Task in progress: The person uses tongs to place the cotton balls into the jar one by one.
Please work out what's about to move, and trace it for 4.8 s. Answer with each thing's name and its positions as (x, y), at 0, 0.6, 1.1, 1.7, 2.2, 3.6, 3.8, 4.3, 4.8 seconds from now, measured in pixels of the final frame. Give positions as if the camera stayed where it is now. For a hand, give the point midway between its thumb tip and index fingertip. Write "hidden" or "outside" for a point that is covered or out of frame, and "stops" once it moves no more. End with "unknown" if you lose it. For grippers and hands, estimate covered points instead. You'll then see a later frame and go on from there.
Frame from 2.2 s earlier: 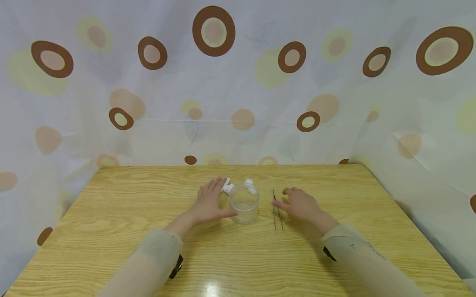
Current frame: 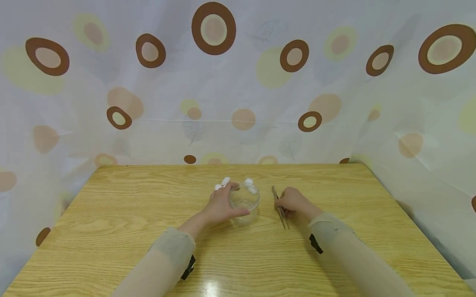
metal tongs: (280, 207) (284, 199) (290, 192) (290, 188) (280, 186) (280, 185) (282, 185) (289, 182) (287, 178)
white cotton ball: (253, 190) (253, 190) (253, 190) (253, 190) (253, 190) (257, 189) (260, 188) (265, 183) (263, 180)
right hand: (283, 204) (285, 192) (295, 185) (293, 182) (281, 180) (282, 179) (285, 178) (292, 176) (290, 174)

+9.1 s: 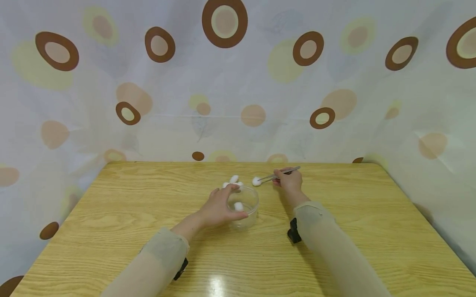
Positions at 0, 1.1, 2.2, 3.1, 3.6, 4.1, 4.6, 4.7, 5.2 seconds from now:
clear plastic jar: (243, 206) (244, 207) (246, 206) (247, 206) (237, 205) (220, 204) stops
metal tongs: (278, 175) (283, 173) (277, 176) (273, 181) (278, 175) (268, 176) (262, 178) (260, 178) (257, 179)
white cotton ball: (239, 206) (239, 206) (239, 206) (239, 206) (233, 207) (216, 205) stops
left hand: (249, 197) (249, 198) (252, 196) (253, 196) (243, 196) (226, 195) stops
right hand: (281, 170) (287, 168) (284, 170) (279, 175) (283, 170) (272, 171) (265, 173) (264, 173) (260, 175)

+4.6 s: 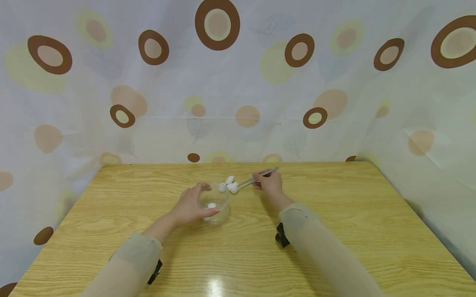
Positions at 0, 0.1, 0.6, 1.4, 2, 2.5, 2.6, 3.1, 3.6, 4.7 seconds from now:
clear plastic jar: (215, 204) (215, 204) (214, 203) (214, 202) (214, 203) (214, 203) (214, 203) (224, 204) (237, 204) (245, 204)
metal tongs: (257, 178) (255, 178) (253, 179) (247, 176) (252, 179) (263, 179) (266, 179) (279, 178) (283, 174) (271, 177)
white cotton ball: (212, 205) (212, 205) (212, 205) (212, 205) (212, 205) (212, 205) (212, 205) (220, 206) (233, 207) (240, 206)
white cotton ball: (231, 186) (231, 186) (231, 186) (231, 186) (229, 185) (241, 187) (244, 186) (256, 182) (259, 178) (246, 187)
left hand: (222, 195) (221, 195) (221, 195) (221, 195) (220, 195) (220, 195) (221, 195) (230, 197) (243, 197) (250, 196)
right hand: (260, 173) (259, 173) (256, 175) (250, 170) (255, 173) (267, 173) (270, 172) (281, 171) (285, 168) (275, 172)

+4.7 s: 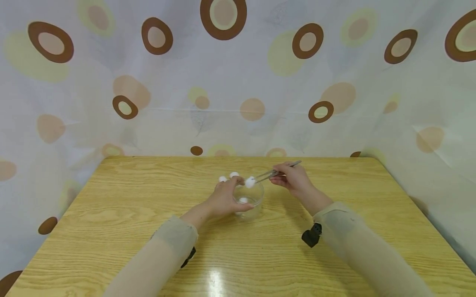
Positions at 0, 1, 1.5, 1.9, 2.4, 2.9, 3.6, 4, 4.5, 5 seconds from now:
clear plastic jar: (248, 199) (242, 200) (230, 200) (225, 199) (225, 199) (225, 199) (232, 199) (236, 199) (244, 200) (245, 200)
metal tongs: (275, 172) (280, 168) (262, 174) (259, 175) (261, 175) (272, 176) (280, 168) (280, 167) (272, 170) (270, 174)
white cotton ball: (243, 200) (237, 204) (226, 203) (222, 201) (222, 201) (222, 201) (228, 202) (232, 202) (240, 203) (241, 203)
white cotton ball: (250, 182) (249, 201) (238, 200) (233, 199) (233, 199) (233, 199) (240, 200) (243, 200) (252, 201) (252, 201)
white cotton ball: (236, 183) (236, 183) (236, 183) (236, 183) (240, 183) (250, 182) (255, 173) (254, 171) (248, 177) (244, 185)
left hand: (254, 191) (247, 194) (237, 193) (231, 191) (232, 191) (232, 192) (238, 193) (242, 193) (250, 194) (251, 194)
right hand: (279, 167) (281, 163) (265, 168) (261, 169) (265, 170) (277, 170) (282, 163) (282, 161) (276, 164) (273, 168)

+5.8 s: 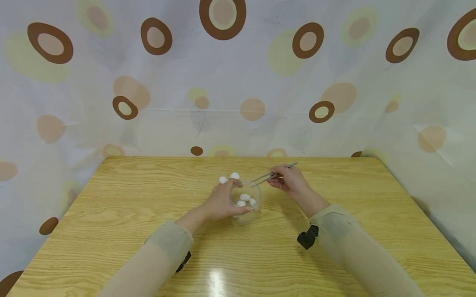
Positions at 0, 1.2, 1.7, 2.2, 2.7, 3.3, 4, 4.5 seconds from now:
clear plastic jar: (245, 201) (235, 203) (230, 203) (226, 203) (226, 203) (225, 203) (228, 201) (236, 198)
metal tongs: (273, 174) (268, 166) (265, 168) (257, 169) (252, 170) (261, 171) (270, 169) (280, 165)
white cotton ball: (241, 204) (231, 205) (225, 206) (221, 206) (221, 206) (221, 206) (225, 204) (232, 200)
white cotton ball: (252, 201) (242, 203) (237, 203) (233, 202) (233, 202) (233, 202) (236, 201) (243, 198)
white cotton ball: (245, 197) (234, 199) (229, 199) (225, 199) (225, 199) (225, 199) (227, 197) (236, 194)
white cotton ball: (234, 176) (234, 176) (234, 176) (234, 176) (231, 178) (238, 178) (244, 173) (252, 168)
left hand: (251, 194) (241, 196) (235, 195) (230, 195) (230, 195) (230, 196) (234, 193) (242, 190)
right hand: (275, 169) (270, 161) (267, 162) (259, 164) (254, 166) (265, 165) (274, 164) (282, 159)

